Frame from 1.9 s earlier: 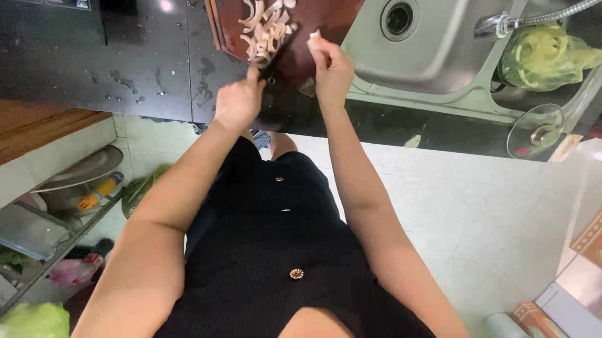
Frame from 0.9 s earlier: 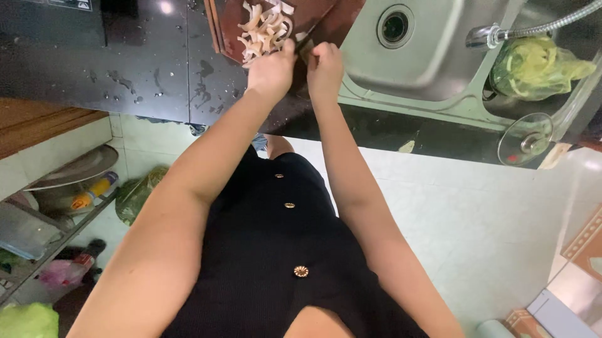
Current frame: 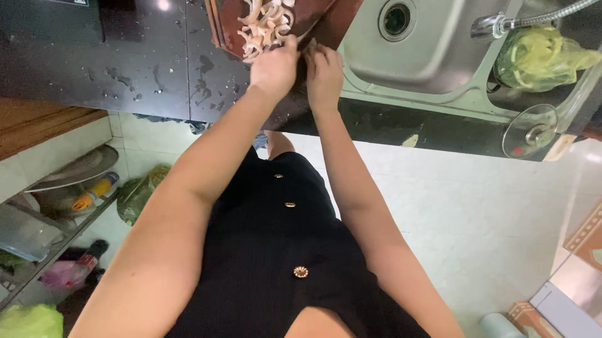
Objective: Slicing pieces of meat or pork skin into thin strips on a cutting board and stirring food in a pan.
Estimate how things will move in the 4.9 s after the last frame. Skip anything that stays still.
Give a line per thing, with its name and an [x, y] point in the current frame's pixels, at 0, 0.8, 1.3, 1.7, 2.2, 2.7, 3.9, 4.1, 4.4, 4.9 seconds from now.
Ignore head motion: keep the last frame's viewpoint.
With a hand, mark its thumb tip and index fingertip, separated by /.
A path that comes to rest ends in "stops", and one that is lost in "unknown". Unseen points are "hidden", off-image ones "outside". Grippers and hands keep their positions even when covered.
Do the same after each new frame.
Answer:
black kitchen knife: [305, 39] [289, 71] [300, 42] [294, 66] [296, 50] [298, 69] [302, 70] [342, 57] [348, 57] [341, 56]
pair of long wooden chopsticks: [214, 23] [214, 23] [214, 23] [214, 23] [214, 23] [214, 23] [214, 23] [214, 23] [214, 23] outside
left hand: [289, 56]/[287, 47] [279, 93]/[273, 87] [290, 61]/[282, 52] [281, 87]/[279, 80] [285, 70]/[279, 61] [290, 89]/[283, 83] [298, 82]/[287, 76] [317, 79]/[317, 68] [326, 84]/[324, 70] [232, 40]/[227, 29]
right hand: [310, 56]/[312, 51] [312, 56]/[313, 55] [314, 58]/[317, 57] [315, 56]/[316, 56] [319, 60]/[321, 60] [319, 60]/[319, 61] unknown

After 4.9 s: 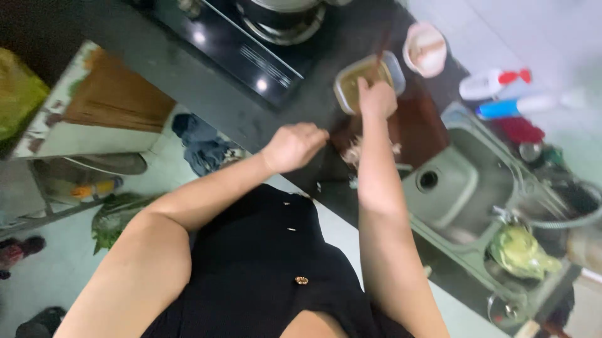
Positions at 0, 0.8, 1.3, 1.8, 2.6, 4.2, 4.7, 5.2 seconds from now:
pair of long wooden chopsticks: [376, 68] [156, 86] outside outside outside hidden hidden outside
left hand: [322, 146]/[323, 139] [140, 83]/[152, 75] outside outside outside outside unknown
right hand: [361, 82]/[374, 91] [195, 85]/[185, 74] [102, 67]/[102, 59] outside outside outside outside outside

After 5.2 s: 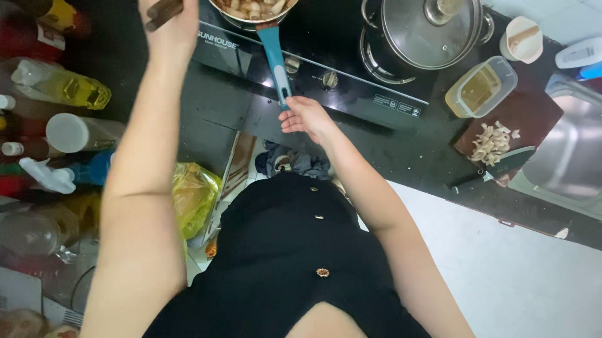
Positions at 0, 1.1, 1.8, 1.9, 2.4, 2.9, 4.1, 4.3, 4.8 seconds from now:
black kitchen knife: [496, 171] [496, 171] [496, 171] [496, 171] [496, 171] [496, 171] [496, 171] [496, 171] [469, 166]
pair of long wooden chopsticks: [166, 11] [220, 30] [218, 21] [236, 21] outside hidden [350, 118] [404, 156] [404, 170]
left hand: outside [237, 6]/[241, 2] outside/[238, 0] [259, 3]/[260, 5] outside outside [360, 103]/[382, 90] [404, 151]/[421, 151] [417, 188]/[438, 168]
right hand: [288, 98]/[283, 105] [288, 96]/[283, 104] [288, 96]/[283, 104] [288, 96]/[282, 104] [292, 94]/[286, 101] [292, 97]/[286, 103] [416, 167]/[411, 162] [423, 179]/[420, 177] [442, 176]/[433, 171]

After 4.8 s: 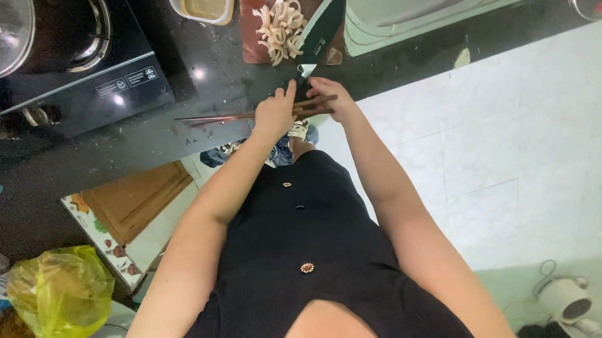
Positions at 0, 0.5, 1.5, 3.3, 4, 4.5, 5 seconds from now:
black kitchen knife: [313, 52] [328, 37] [258, 35] [308, 80] [300, 83] [311, 81] [307, 74]
pair of long wooden chopsticks: [258, 114] [269, 99] [231, 90] [290, 139] [284, 138] [292, 135] [288, 127]
pile of sliced pork skin strips: [280, 30] [280, 30] [307, 27] outside stops
left hand: [294, 116]/[291, 80] [311, 92]/[301, 67] [252, 102]/[250, 69] [315, 130]/[298, 120] [305, 128]/[291, 106] [316, 127]/[302, 101] [311, 122]/[298, 85]
right hand: [314, 79]/[309, 79] [338, 56]/[325, 60] [295, 58]/[336, 14] outside outside unknown

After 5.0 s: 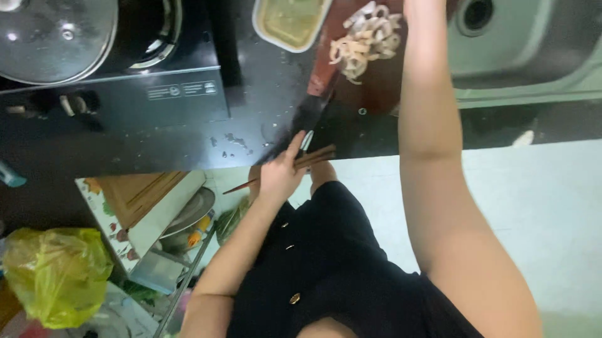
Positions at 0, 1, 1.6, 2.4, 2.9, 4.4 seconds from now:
black kitchen knife: [312, 130] [359, 110] [366, 97] [353, 100] [347, 95] [334, 102]
pair of long wooden chopsticks: [282, 169] [304, 161] [311, 148] [302, 147] stops
piece of pork skin: hidden [380, 79] [376, 86] [375, 81] [371, 77] [377, 47]
left hand: [306, 167]/[301, 131] [330, 157]/[346, 128] [339, 139]/[355, 112] [325, 143]/[340, 116] [320, 142]/[334, 111] [320, 140]/[322, 108]

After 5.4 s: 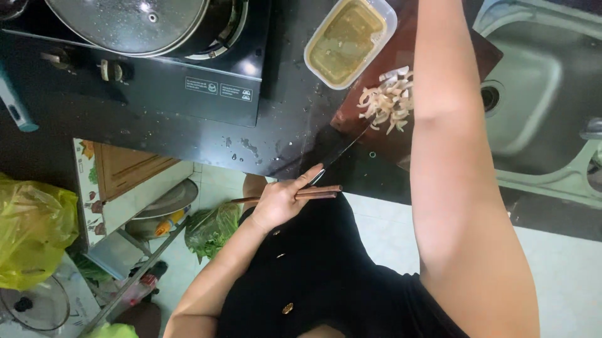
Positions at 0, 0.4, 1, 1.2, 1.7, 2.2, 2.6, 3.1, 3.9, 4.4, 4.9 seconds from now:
black kitchen knife: [337, 156] [345, 161] [372, 162] [372, 164] [384, 150] [365, 153] [368, 149] [371, 163] [364, 153] stops
pair of long wooden chopsticks: [285, 195] [292, 198] [314, 194] [309, 194] [318, 178] [303, 182] [306, 179] [306, 191] [302, 183] [305, 171] [303, 171]
left hand: [310, 195]/[319, 164] [318, 199]/[331, 170] [334, 191]/[357, 171] [333, 194]/[358, 177] [340, 180]/[368, 162] [327, 183]/[348, 163] [330, 178]/[352, 158] [328, 192]/[353, 173] [328, 184]/[351, 162] [335, 167]/[333, 159] [334, 177]/[338, 161]

